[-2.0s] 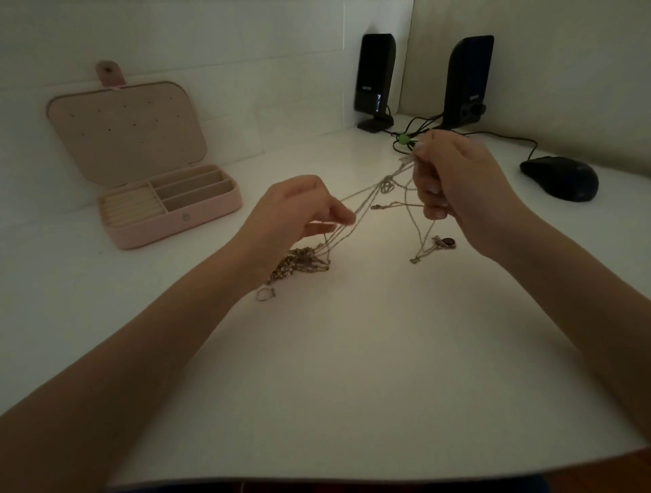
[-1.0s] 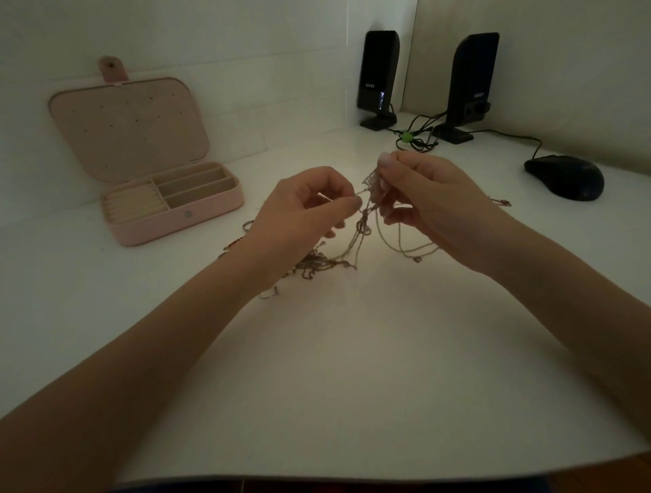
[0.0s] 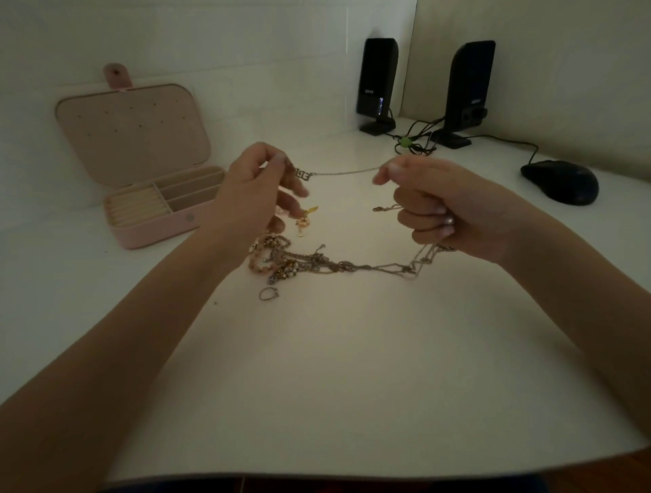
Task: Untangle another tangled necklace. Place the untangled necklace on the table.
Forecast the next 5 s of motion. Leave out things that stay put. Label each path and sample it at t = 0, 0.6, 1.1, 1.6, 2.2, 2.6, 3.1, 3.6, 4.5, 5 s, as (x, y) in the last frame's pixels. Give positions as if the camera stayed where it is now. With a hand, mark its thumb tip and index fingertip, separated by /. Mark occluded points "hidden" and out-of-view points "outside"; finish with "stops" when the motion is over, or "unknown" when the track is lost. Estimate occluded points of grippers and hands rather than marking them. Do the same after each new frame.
thin silver necklace with nameplate pendant: (336, 174) (331, 203) (359, 148) (372, 134) (511, 184) (449, 172) (479, 125) (509, 102) (525, 170) (512, 194)
left hand: (279, 156)/(292, 171) (328, 186)/(335, 200) (339, 188)/(346, 203) (324, 190)/(333, 210) (315, 196)/(307, 224) (408, 203)/(399, 158) (431, 153)/(465, 162) (415, 149)/(447, 167) (415, 157)/(424, 174) (406, 191)/(414, 203)
right hand: (388, 169)/(376, 187) (327, 205)/(343, 195) (381, 120)/(386, 124) outside/(479, 2) (533, 82)/(530, 86) (462, 69)/(457, 77) (531, 19)/(526, 34) (580, 45)/(593, 44) (567, 159)/(572, 162) (556, 172)/(557, 175)

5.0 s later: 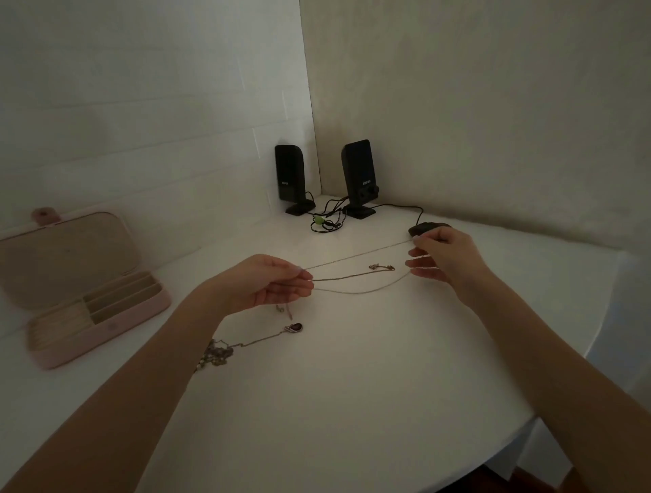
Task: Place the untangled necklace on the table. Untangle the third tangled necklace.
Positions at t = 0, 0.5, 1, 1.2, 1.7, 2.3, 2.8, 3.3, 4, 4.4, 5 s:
thin silver necklace with nameplate pendant: (356, 271) (355, 279) (343, 287) (336, 289) stops
tangled necklaces with dark teardrop pendant: (219, 352) (219, 352) (219, 352) (219, 352) (215, 355) (167, 341) (160, 348) (172, 351) (242, 335) (195, 363) (173, 333)
left hand: (301, 272)/(311, 279) (289, 295)/(297, 289) (293, 302)/(302, 290) (283, 309)/(289, 299) (219, 363)/(229, 335) (194, 288)/(202, 306) (162, 257)/(168, 225) (190, 271)/(203, 251) (253, 319)/(264, 299) (211, 311)/(231, 318) (166, 327)/(163, 340)
right hand: (414, 238)/(414, 240) (417, 255)/(421, 249) (395, 271)/(392, 265) (381, 267)/(383, 259) (231, 348)/(236, 333) (232, 246)/(237, 250) (212, 286)/(201, 292) (194, 284)/(201, 294) (214, 256)/(207, 265) (243, 242)/(240, 250) (249, 337)/(263, 336)

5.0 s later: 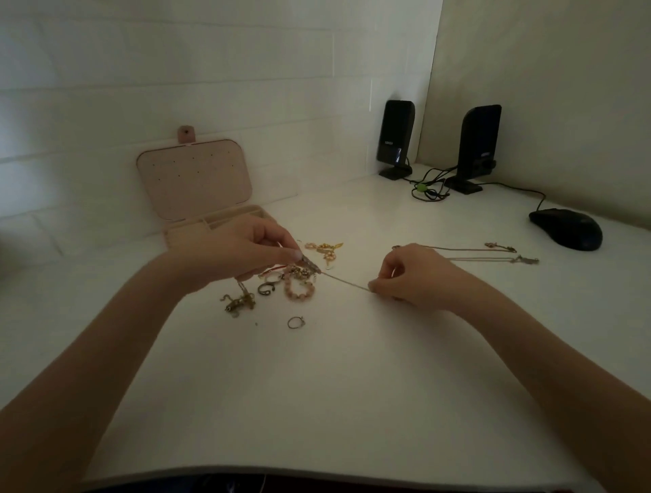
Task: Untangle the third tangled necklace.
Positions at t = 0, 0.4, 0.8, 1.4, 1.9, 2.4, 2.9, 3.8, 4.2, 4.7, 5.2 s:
tangled necklaces with dark teardrop pendant: (308, 265) (314, 283) (303, 283) (305, 266) (304, 263) (291, 243) (287, 229) (278, 232) (290, 226) (300, 219) (306, 235)
left hand: (303, 257)/(302, 268) (319, 274)/(304, 279) (298, 267)/(298, 278) (302, 270)/(300, 280) (304, 278)/(303, 284) (274, 267)/(290, 247) (273, 262)/(312, 218) (254, 242)/(285, 196) (249, 242)/(283, 192) (259, 258)/(294, 190) (296, 250)/(298, 169)
right hand: (366, 287)/(380, 288) (326, 271)/(306, 271) (302, 262)/(285, 262) (316, 245)/(317, 254) (351, 220)/(359, 228) (351, 223)/(359, 229) (333, 231)/(325, 250) (317, 295)/(306, 292) (352, 258)/(351, 267) (363, 248)/(384, 259) (355, 291)/(383, 291)

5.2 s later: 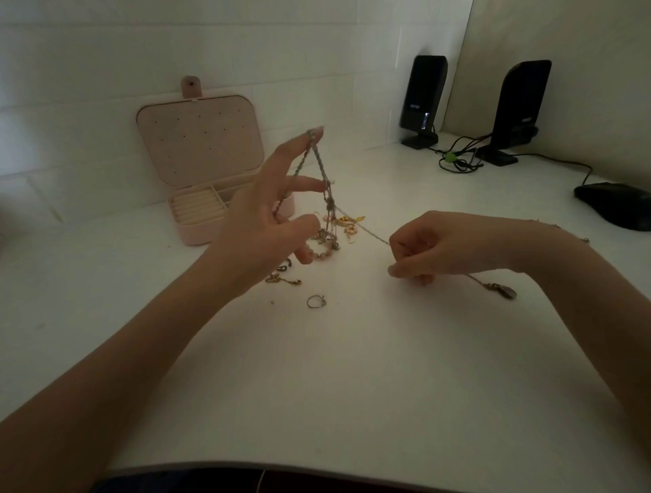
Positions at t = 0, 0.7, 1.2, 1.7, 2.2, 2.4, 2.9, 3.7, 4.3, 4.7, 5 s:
tangled necklaces with dark teardrop pendant: (330, 204) (331, 230) (341, 245) (347, 247) (358, 252) (355, 246) (353, 244) (348, 237) (346, 246) (333, 251) (332, 244)
left hand: (318, 221)/(325, 121) (334, 219)/(338, 214) (352, 211)/(343, 223) (355, 209)/(351, 239) (358, 231)/(350, 247) (348, 213)/(348, 230) (340, 203)/(348, 224) (359, 226)/(358, 241) (353, 224)/(353, 241) (349, 218)/(345, 237) (344, 212)/(336, 233)
right hand: (383, 269)/(415, 270) (395, 222)/(453, 241) (403, 227)/(401, 248) (352, 231)/(357, 234) (366, 202)/(376, 206) (346, 220)/(346, 227) (354, 214)/(366, 229) (384, 167)/(379, 193) (357, 228)/(364, 236) (335, 241)/(343, 252) (340, 233)/(343, 244)

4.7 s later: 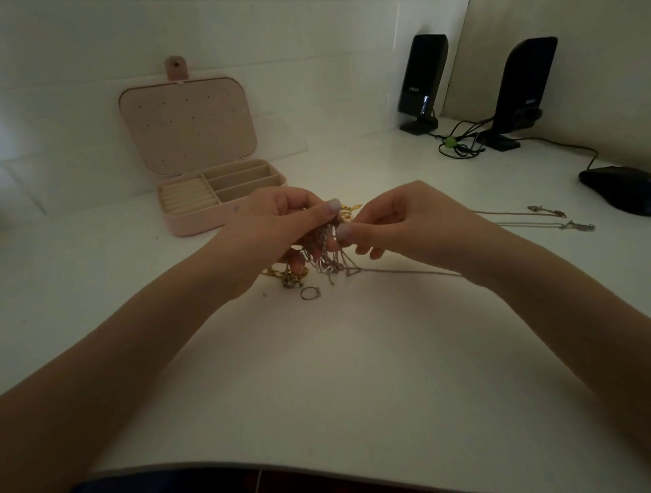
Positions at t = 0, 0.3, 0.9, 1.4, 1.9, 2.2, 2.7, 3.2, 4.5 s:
tangled necklaces with dark teardrop pendant: (328, 240) (326, 233) (335, 235) (332, 234) (335, 247) (335, 242) (341, 229) (343, 231) (354, 249)
left hand: (344, 204)/(339, 225) (338, 199)/(330, 221) (342, 203)/(334, 231) (329, 200)/(325, 227) (337, 204)/(332, 235) (339, 199)/(335, 237) (334, 222)/(326, 236) (329, 226)/(321, 243) (360, 235)/(354, 222)
right hand: (329, 229)/(337, 241) (334, 220)/(338, 232) (336, 212)/(332, 222) (335, 219)/(333, 230) (327, 226)/(334, 230) (333, 217)/(331, 231) (351, 208)/(363, 205) (368, 203)/(359, 198) (346, 212)/(342, 219)

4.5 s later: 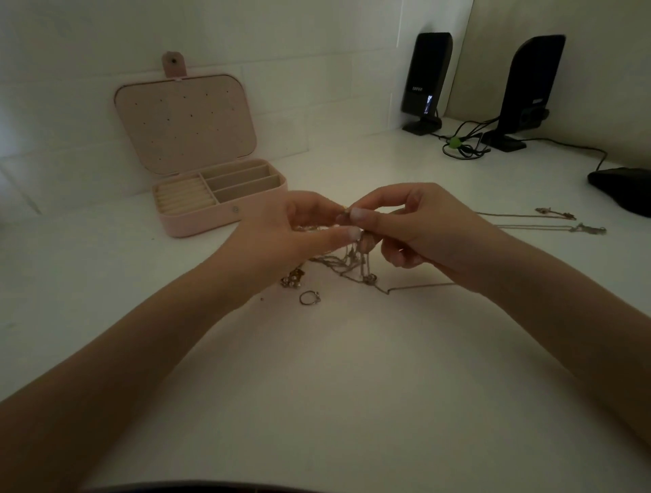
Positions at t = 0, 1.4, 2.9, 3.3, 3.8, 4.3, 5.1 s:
tangled necklaces with dark teardrop pendant: (356, 252) (343, 236) (323, 240) (322, 249) (335, 251) (360, 225) (364, 261)
left hand: (362, 237)/(356, 224) (360, 223)/(357, 236) (309, 246)/(310, 224) (291, 233)/(318, 212) (288, 184)/(291, 169) (293, 171)/(281, 205) (245, 178)/(259, 175)
right hand: (347, 213)/(343, 221) (369, 183)/(358, 161) (401, 175)/(386, 127) (396, 197)/(383, 183) (408, 254)/(386, 255) (422, 204)/(434, 215) (466, 115)/(486, 141)

